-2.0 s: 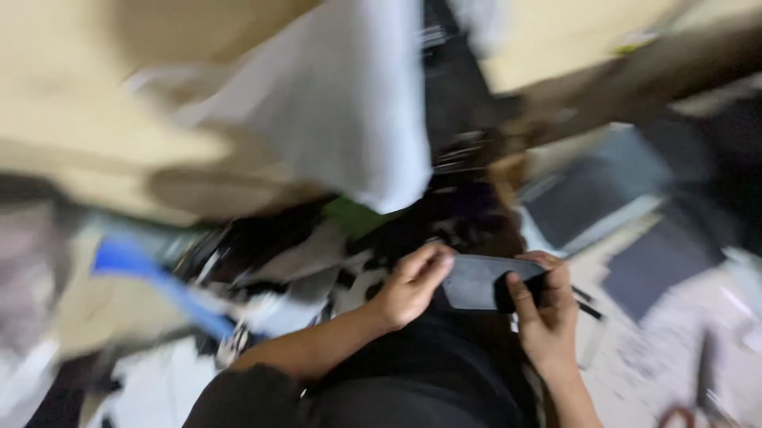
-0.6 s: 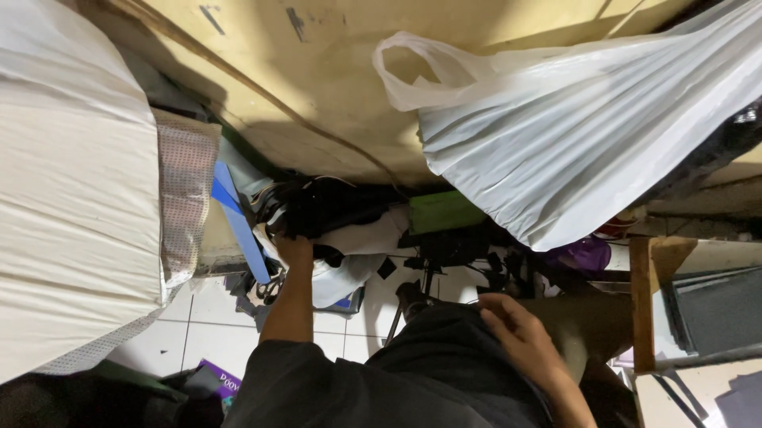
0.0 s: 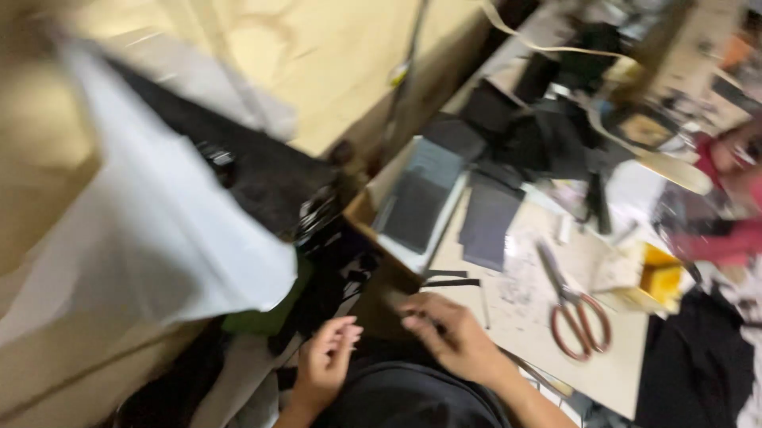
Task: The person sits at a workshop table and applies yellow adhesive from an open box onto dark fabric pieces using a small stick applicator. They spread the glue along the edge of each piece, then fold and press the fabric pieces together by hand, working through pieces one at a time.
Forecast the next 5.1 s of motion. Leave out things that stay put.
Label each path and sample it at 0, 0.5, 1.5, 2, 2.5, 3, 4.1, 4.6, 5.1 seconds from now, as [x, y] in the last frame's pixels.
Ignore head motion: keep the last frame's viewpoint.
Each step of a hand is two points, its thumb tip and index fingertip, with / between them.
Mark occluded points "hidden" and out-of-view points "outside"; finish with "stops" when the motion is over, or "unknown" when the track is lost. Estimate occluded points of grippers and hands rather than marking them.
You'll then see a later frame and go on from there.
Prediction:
thin black scrap strips: [450, 279] [499, 303] hidden hidden hidden hidden hidden hidden hidden
brown-handled scissors: [567, 297] [605, 294] outside [696, 225] [674, 214] stops
open box of yellow glue: [643, 278] [643, 278] [643, 278] [643, 278] [643, 278] [649, 296] [679, 294] [687, 313] [687, 313]
long wooden glue stick: hidden [738, 281] [738, 281] [738, 281] [738, 281] [727, 279] outside [761, 295] [761, 295]
glue-stained white paper: hidden [724, 286] [724, 286] [724, 286] [724, 286] [727, 293] [722, 314] [725, 320] [725, 320]
scuffed beige work board: [542, 303] [542, 303] [542, 303] [542, 303] [542, 303] [542, 303] [542, 303] [557, 303] [576, 297]
left hand: [351, 337]/[352, 320] [505, 328]/[503, 296] [521, 362]/[535, 361] [528, 340]/[544, 319] [529, 338]/[544, 316] [550, 336]/[563, 313] [674, 330]/[674, 250] [525, 373]/[568, 321] [514, 346]/[539, 313]
right hand: [409, 325]/[401, 310] [556, 309]/[580, 282] outside [696, 216]/[712, 208] [687, 229]/[696, 220] [699, 298]/[705, 296] [694, 334]/[688, 327] [661, 376]/[642, 365] [675, 391]/[694, 383]

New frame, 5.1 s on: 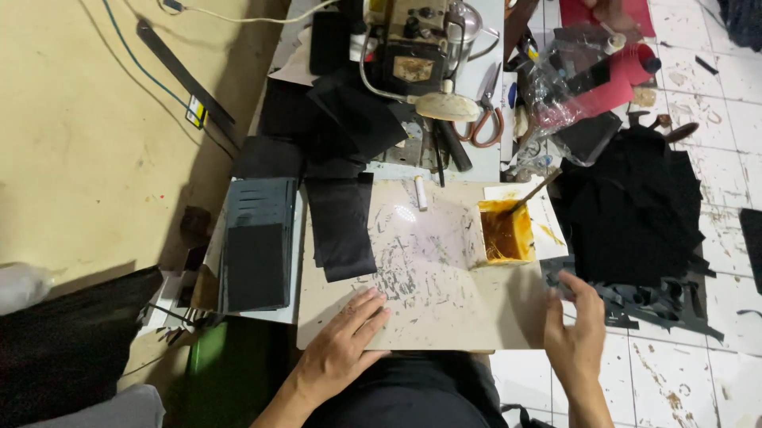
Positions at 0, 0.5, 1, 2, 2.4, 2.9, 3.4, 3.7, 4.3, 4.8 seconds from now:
small white stick applicator: [420, 194] [424, 185] [392, 274] [396, 289] [393, 295] [389, 299] [388, 294] [392, 288] [400, 295] [387, 306]
left hand: [386, 354]/[389, 311] [390, 355]/[382, 308] [399, 293]/[403, 275] [399, 302]/[405, 299] [401, 306]/[412, 300] [389, 296]/[397, 314] [385, 294]/[405, 299] [391, 299]/[400, 315] [397, 303]/[396, 325] [387, 301]/[391, 322]
right hand: [550, 295]/[563, 277] [419, 196]/[424, 189] [402, 289]/[405, 259] [406, 276]/[407, 289] [397, 282]/[396, 294] [394, 288]/[388, 286] [424, 261]/[399, 273] [388, 291]/[386, 291] [409, 267]/[401, 292] [400, 291]/[393, 293]

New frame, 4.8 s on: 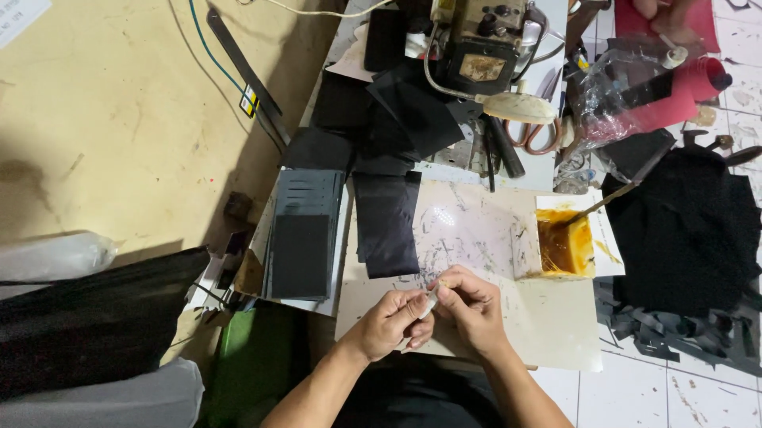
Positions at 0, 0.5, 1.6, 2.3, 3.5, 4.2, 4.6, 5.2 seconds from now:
open box of yellow glue: [557, 245] [557, 245] [557, 245] [557, 245] [557, 245] [557, 245] [557, 245] [540, 244]
long wooden glue stick: [602, 202] [602, 202] [602, 202] [602, 202] [602, 202] [602, 202] [602, 202] [575, 204]
glue-stained white paper: [598, 233] [598, 233] [598, 233] [598, 233] [598, 233] [598, 233] [598, 233] [570, 221]
left hand: [426, 300]/[429, 321] [426, 299]/[443, 319] [420, 292]/[427, 329] [423, 297]/[432, 323] [432, 301]/[436, 309] [431, 299]/[435, 301] stops
right hand: [440, 291]/[432, 293] [471, 270]/[438, 289] [440, 295]/[436, 285] [447, 282]/[441, 287] [446, 291]/[439, 293] [469, 271]/[460, 275] [442, 296]/[445, 290] [549, 262]/[556, 240]

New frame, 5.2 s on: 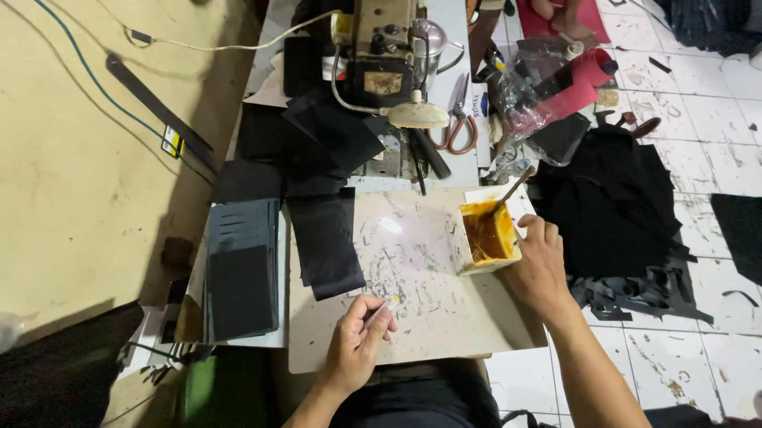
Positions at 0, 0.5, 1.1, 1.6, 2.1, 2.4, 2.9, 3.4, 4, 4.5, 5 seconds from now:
open box of yellow glue: [487, 237] [491, 248] [486, 250] [477, 216] [460, 236] [463, 236] [457, 236] [454, 261] [456, 242] stops
long wooden glue stick: [508, 194] [516, 207] [516, 206] [490, 176] [514, 217] [515, 218] [515, 241] [499, 294] [475, 271] [513, 205] [480, 197]
glue-stained white paper: [510, 210] [504, 214] [499, 216] [483, 178] [500, 263] [498, 256] [505, 251] [500, 238] stops
small white stick applicator: [381, 311] [374, 308] [368, 302] [369, 299] [395, 307] [407, 283] [411, 237] [413, 243] [426, 244] [425, 250] [426, 252]
left hand: [388, 314]/[392, 311] [383, 307]/[387, 307] [375, 304]/[378, 289] [374, 305]/[378, 282] [394, 304]/[392, 286] [423, 285]/[421, 256] [456, 271]/[434, 214] [427, 286]/[439, 226] [471, 283]/[426, 213] [458, 286]/[426, 217] [451, 282]/[427, 220]
right hand: [500, 252]/[503, 229] [502, 271]/[503, 243] [511, 288]/[530, 248] [473, 265]/[514, 197] [454, 283]/[499, 247] [469, 288]/[510, 204] [499, 265]/[522, 207] [525, 275]/[500, 226] [471, 284]/[462, 273] [536, 197]/[542, 195] [489, 215]/[499, 183]

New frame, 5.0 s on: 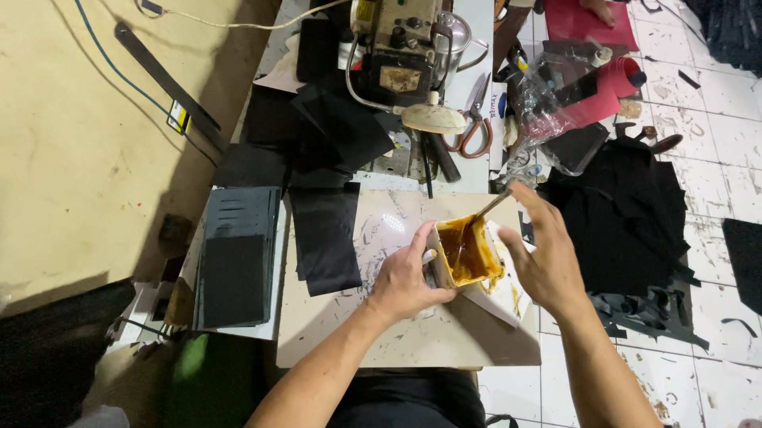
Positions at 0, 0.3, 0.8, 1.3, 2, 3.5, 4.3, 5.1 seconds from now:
open box of yellow glue: [464, 252] [463, 245] [471, 249] [488, 241] [487, 229] stops
long wooden glue stick: [491, 206] [485, 203] [504, 212] [515, 208] [516, 189] stops
glue-stained white paper: [500, 283] [503, 267] [489, 189] stops
small white stick applicator: [429, 256] [426, 247] [434, 246] [409, 268] [435, 287] [442, 281] [485, 282] [511, 235]
left hand: [452, 289]/[433, 224] [456, 286]/[435, 213] [458, 288]/[450, 210] [425, 278]/[409, 232] [400, 316]/[380, 270] [411, 359]/[418, 338] [270, 259]/[215, 244] [260, 269]/[209, 265]
right hand: [498, 226]/[512, 192] [499, 278]/[526, 245] [538, 215]/[533, 195] [467, 277]/[527, 218] [442, 303]/[442, 287] [447, 305]/[446, 277] [483, 293]/[483, 280] [508, 236]/[503, 225]

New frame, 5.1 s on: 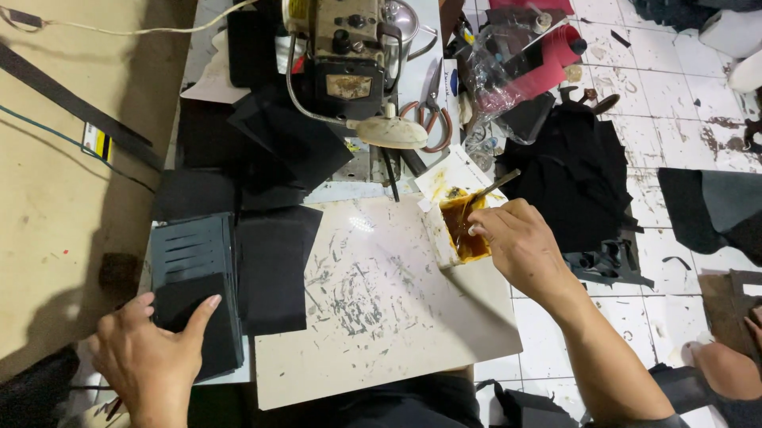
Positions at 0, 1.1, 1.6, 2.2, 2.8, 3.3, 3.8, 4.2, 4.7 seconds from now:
small white stick applicator: [480, 228] [592, 288] [361, 286] [347, 272] [357, 309] [354, 309] [346, 293] [344, 283] [349, 307]
dark slotted wallet panel: [195, 291] [360, 305] [354, 306] stops
left hand: [212, 302]/[150, 308] [336, 299]/[336, 273] [343, 315]/[325, 284] [339, 315]/[321, 284] stops
right hand: [478, 230]/[471, 218] [610, 275]/[597, 266] [368, 279]/[355, 275] [352, 268]/[342, 267] [363, 302]/[348, 301] [359, 304]/[346, 306] [358, 288]/[340, 292] [353, 277]/[340, 283] [359, 300]/[343, 304]

